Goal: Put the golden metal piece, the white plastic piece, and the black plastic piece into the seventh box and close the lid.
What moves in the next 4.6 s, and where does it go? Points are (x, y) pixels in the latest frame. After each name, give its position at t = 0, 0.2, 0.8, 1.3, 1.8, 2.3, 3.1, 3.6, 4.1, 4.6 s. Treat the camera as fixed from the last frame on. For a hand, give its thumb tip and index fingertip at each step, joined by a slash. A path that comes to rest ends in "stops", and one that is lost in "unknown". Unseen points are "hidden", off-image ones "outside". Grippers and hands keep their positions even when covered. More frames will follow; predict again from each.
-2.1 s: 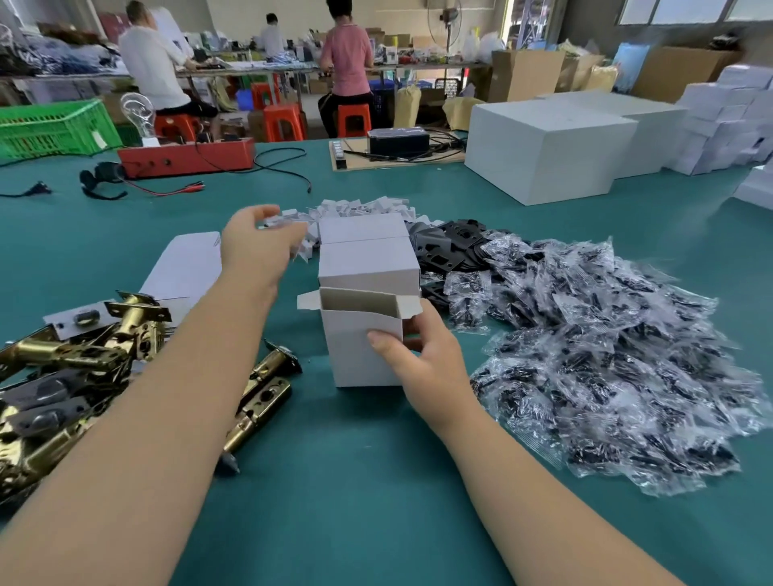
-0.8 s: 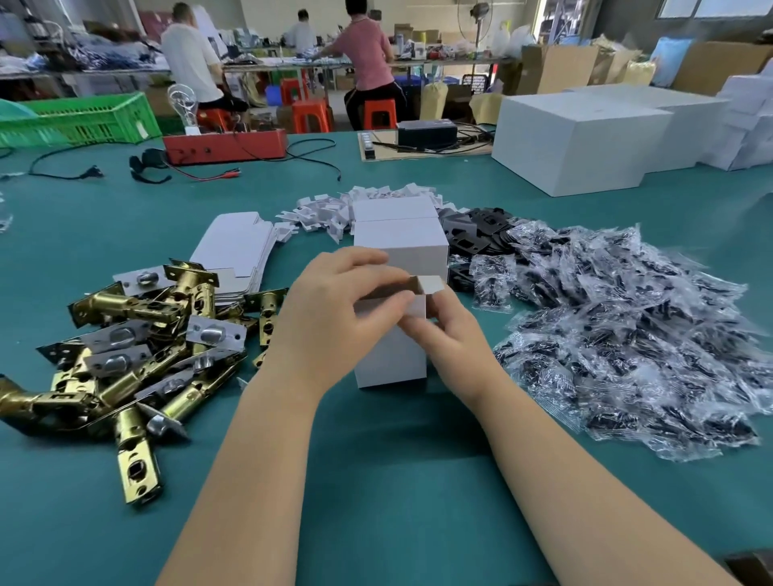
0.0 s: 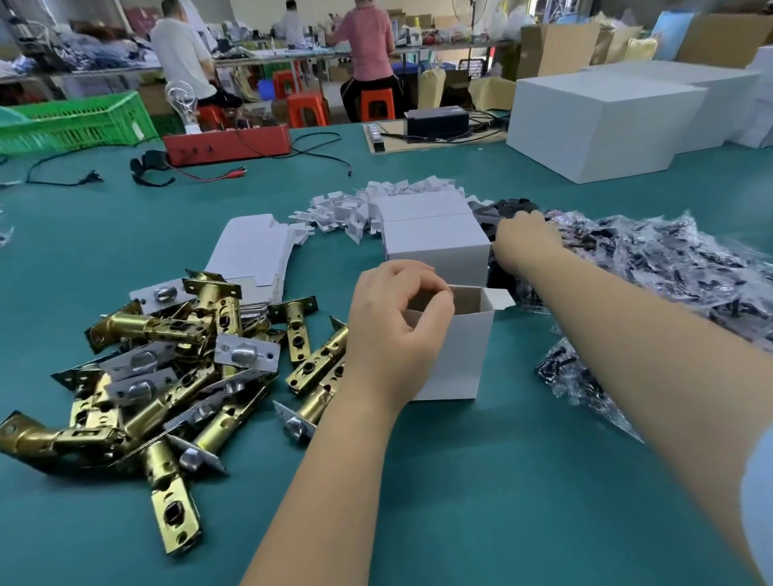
small white cardboard box: (452, 344) (450, 338) (453, 306) (474, 314) (474, 342) (490, 354) (471, 350) (458, 343) stops
black strike plate: hidden hidden (541, 179) (455, 279) hidden hidden hidden hidden hidden hidden
small clear bag of screws: (538, 280) (538, 280) (538, 280) (535, 279) (531, 278) (527, 274) (471, 300) (441, 299) hidden hidden
left hand: (442, 293)/(460, 301) (437, 273)/(425, 297) (491, 314)/(413, 244) (514, 323)/(430, 236) (477, 298)/(422, 239) (447, 293)/(480, 291) (412, 267)/(474, 293) (382, 258)/(438, 255) (430, 294)/(456, 267) (446, 274)/(446, 264)
right hand: (505, 238)/(512, 236) (504, 244)/(515, 240) (562, 173)/(533, 192) (480, 268)/(462, 266) (536, 309)/(532, 274) (516, 291)/(525, 290) (482, 271)/(449, 294) (472, 278)/(443, 285) (465, 284)/(453, 261) (449, 292)/(447, 276)

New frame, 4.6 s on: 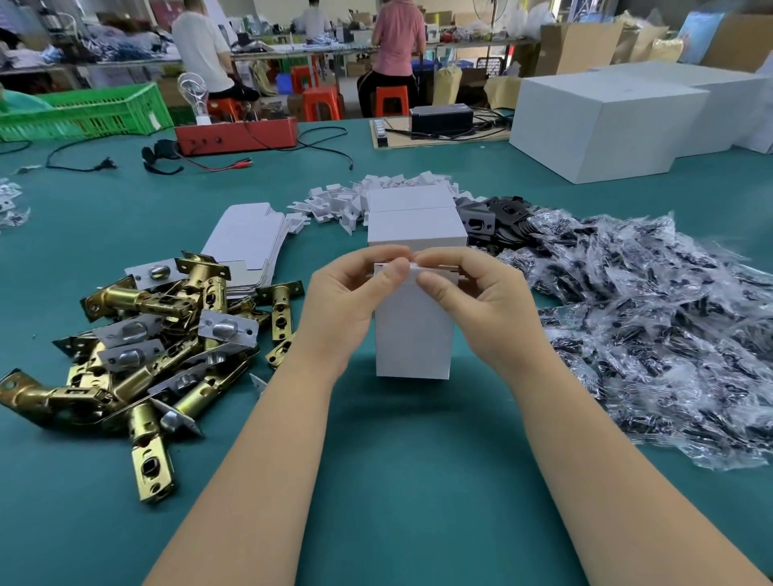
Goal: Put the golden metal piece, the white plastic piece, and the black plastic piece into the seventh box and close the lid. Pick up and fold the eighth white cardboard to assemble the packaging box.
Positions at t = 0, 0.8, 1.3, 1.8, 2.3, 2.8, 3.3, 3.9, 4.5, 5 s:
small white cardboard box: (413, 324) (413, 333) (412, 330) (413, 329) (420, 327) (424, 317) (423, 315) (430, 312) stops
small white cardboard box: (245, 240) (245, 240) (245, 240) (245, 240) (245, 240) (245, 240) (245, 240) (250, 224) (341, 184) (379, 338)
left hand: (411, 260)/(412, 251) (392, 275)/(411, 271) (406, 260)/(418, 270) (415, 285)/(412, 273) (376, 311)/(369, 306) (386, 328)/(394, 323) (383, 315)/(385, 306) (271, 267)/(275, 258) (289, 205)/(305, 156) (343, 248)/(424, 250)
right hand: (416, 278)/(413, 262) (414, 295)/(412, 273) (414, 294)/(420, 275) (416, 371)/(396, 312) (437, 309)/(458, 275) (445, 339)/(455, 303) (436, 325)/(456, 291) (463, 251)/(481, 284) (454, 252)/(449, 236) (395, 304)/(410, 256)

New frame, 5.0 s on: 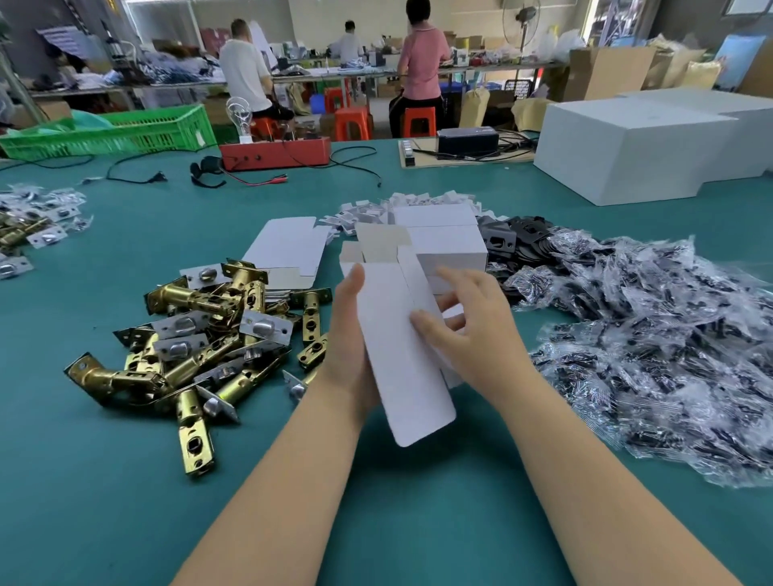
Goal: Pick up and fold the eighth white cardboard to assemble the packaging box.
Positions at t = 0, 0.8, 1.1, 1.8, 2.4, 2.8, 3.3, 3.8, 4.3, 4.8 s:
small white cardboard box: (401, 338) (432, 350) (441, 330) (445, 320) (429, 354) (439, 370) (454, 381) (444, 384) (440, 382) (438, 378)
left hand: (373, 259)/(444, 263) (426, 296)/(441, 302) (434, 287)/(443, 315) (423, 272)/(400, 239) (386, 256)/(412, 293) (394, 317)/(419, 270) (427, 305)/(445, 317) (409, 310)/(426, 291) (403, 306)/(422, 289) (400, 296)/(431, 283)
right hand: (416, 312)/(432, 269) (443, 282)/(454, 297) (479, 267)/(484, 313) (456, 275)/(482, 221) (427, 281)/(433, 292) (411, 300)/(437, 285) (418, 322)/(434, 294) (414, 340)/(414, 284) (413, 340)/(415, 283) (414, 326)/(413, 285)

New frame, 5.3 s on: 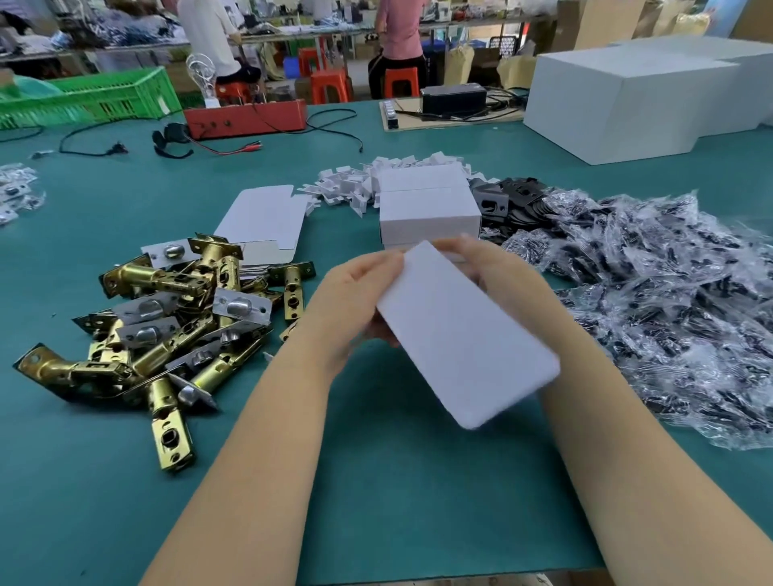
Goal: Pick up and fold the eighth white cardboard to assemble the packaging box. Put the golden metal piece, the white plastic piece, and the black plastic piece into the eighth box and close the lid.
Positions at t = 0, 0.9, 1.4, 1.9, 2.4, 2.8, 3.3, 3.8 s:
small white cardboard box: (463, 329) (429, 308) (443, 300) (435, 303) (431, 305) (432, 304) (422, 305) (422, 302)
left hand: (402, 262)/(427, 258) (386, 225)/(398, 277) (390, 241)/(417, 247) (390, 258)/(404, 293) (386, 258)/(395, 220) (376, 246)/(410, 265) (360, 234)/(390, 272) (353, 327)/(347, 324)
right hand: (447, 243)/(423, 249) (452, 229)/(420, 228) (484, 234)/(462, 250) (475, 255)/(440, 233) (462, 241)/(435, 225) (422, 258)/(430, 255) (414, 256)/(435, 260) (419, 256)/(437, 258)

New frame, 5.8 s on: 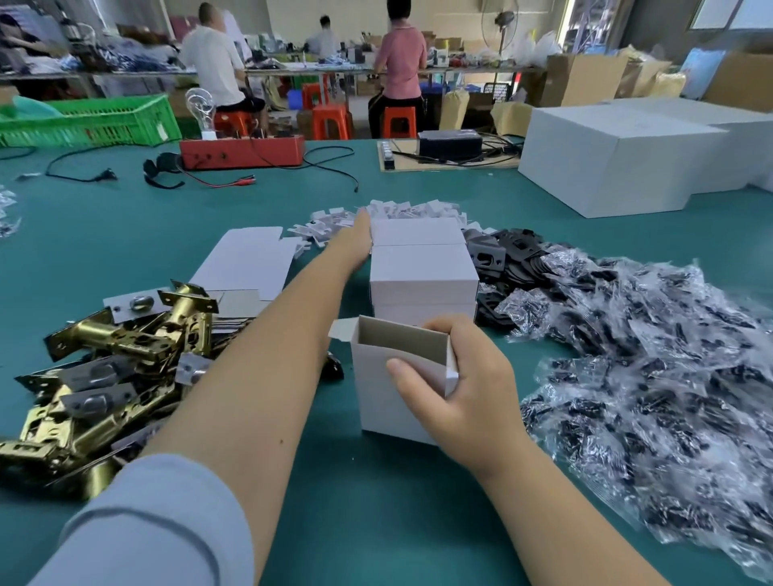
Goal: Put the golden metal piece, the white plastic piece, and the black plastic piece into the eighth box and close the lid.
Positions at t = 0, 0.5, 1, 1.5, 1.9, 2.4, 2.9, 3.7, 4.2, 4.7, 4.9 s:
small white cardboard box: (399, 384) (395, 376) (403, 384) (401, 404) (402, 405) (405, 390) (409, 390) (413, 387) (414, 386) (409, 387) (408, 392)
white plastic piece: hidden hidden (382, 263) (420, 333) hidden hidden hidden hidden hidden hidden hidden
black strike plate: hidden hidden hidden hidden hidden hidden hidden hidden (484, 245) (498, 200) (414, 298)
left hand: (364, 209)/(357, 234) (348, 244)/(356, 236) (379, 256)/(392, 219) (408, 293)/(428, 267) (431, 331)/(428, 335) (419, 342)/(397, 365) (410, 327)/(410, 346) (410, 325)/(407, 346) (411, 324)/(407, 344) (410, 328)/(410, 342) (410, 330)/(419, 341)
right hand: (397, 357)/(411, 336) (394, 347)/(407, 327) (398, 350)/(417, 325) (388, 372)/(413, 330) (394, 364)/(413, 333) (469, 313)/(425, 340) (507, 278)/(503, 273) (481, 261)/(501, 255) (472, 258)/(489, 271) (512, 185)/(497, 189) (421, 280)/(409, 286)

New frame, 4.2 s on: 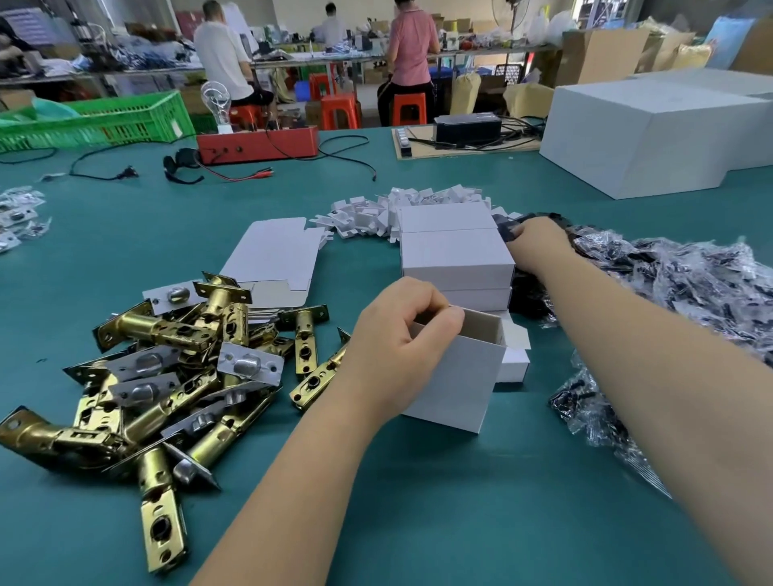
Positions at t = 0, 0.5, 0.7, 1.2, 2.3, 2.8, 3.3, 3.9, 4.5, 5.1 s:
small white cardboard box: (457, 372) (452, 373) (451, 378) (456, 371) (458, 341) (453, 374) (444, 387) (442, 380) stops
black strike plate: (512, 230) (539, 180) (457, 283) (465, 295) hidden hidden hidden hidden hidden hidden
small clear bag of screws: hidden hidden hidden hidden hidden (543, 305) (556, 297) (423, 313) hidden hidden
left hand: (451, 309)/(447, 330) (451, 313)/(451, 328) (452, 315)/(462, 327) (468, 301)/(445, 281) (520, 338)/(416, 266) (420, 297)/(417, 268) (415, 302)/(466, 300) (398, 269)/(471, 296) (405, 310)/(440, 276) (373, 265)/(412, 241)
right hand: (499, 243)/(517, 256) (554, 164)/(539, 168) (463, 264)/(454, 270) (469, 270)/(460, 292) (508, 258)/(493, 267) (546, 315)/(554, 303) (560, 293)/(553, 280) (428, 308)/(440, 300) (494, 283)/(458, 311) (467, 336)/(447, 308)

